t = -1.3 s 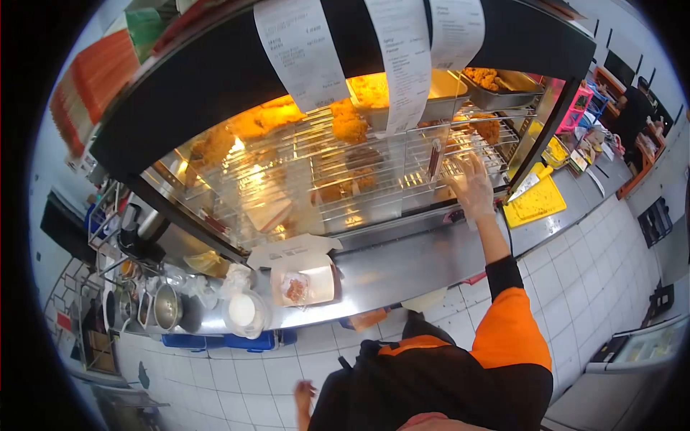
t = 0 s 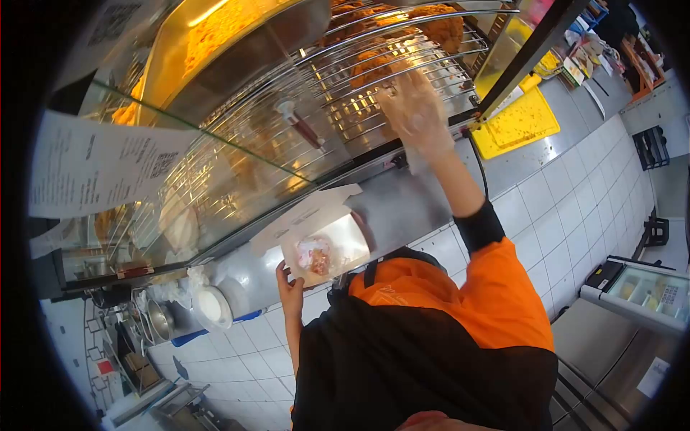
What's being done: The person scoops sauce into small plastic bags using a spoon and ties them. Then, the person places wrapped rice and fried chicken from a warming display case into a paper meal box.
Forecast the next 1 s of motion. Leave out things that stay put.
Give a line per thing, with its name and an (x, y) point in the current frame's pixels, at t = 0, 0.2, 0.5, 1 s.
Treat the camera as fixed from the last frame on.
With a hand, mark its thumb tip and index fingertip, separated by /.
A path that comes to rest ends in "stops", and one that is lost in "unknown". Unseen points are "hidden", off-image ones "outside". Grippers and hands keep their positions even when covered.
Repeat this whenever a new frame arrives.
open paper meal box with wrapped rice: (321, 244) (331, 238) (342, 229) (348, 219)
fried chicken piece: (374, 68) (374, 68) (441, 18) (321, 338)
left hand: (301, 280)/(285, 260) (311, 273)/(293, 252) (298, 250)/(297, 245) (314, 252)/(306, 237)
right hand: (395, 104)/(386, 89) (385, 91)/(372, 81) (412, 66)/(399, 54) (353, 248)/(352, 227)

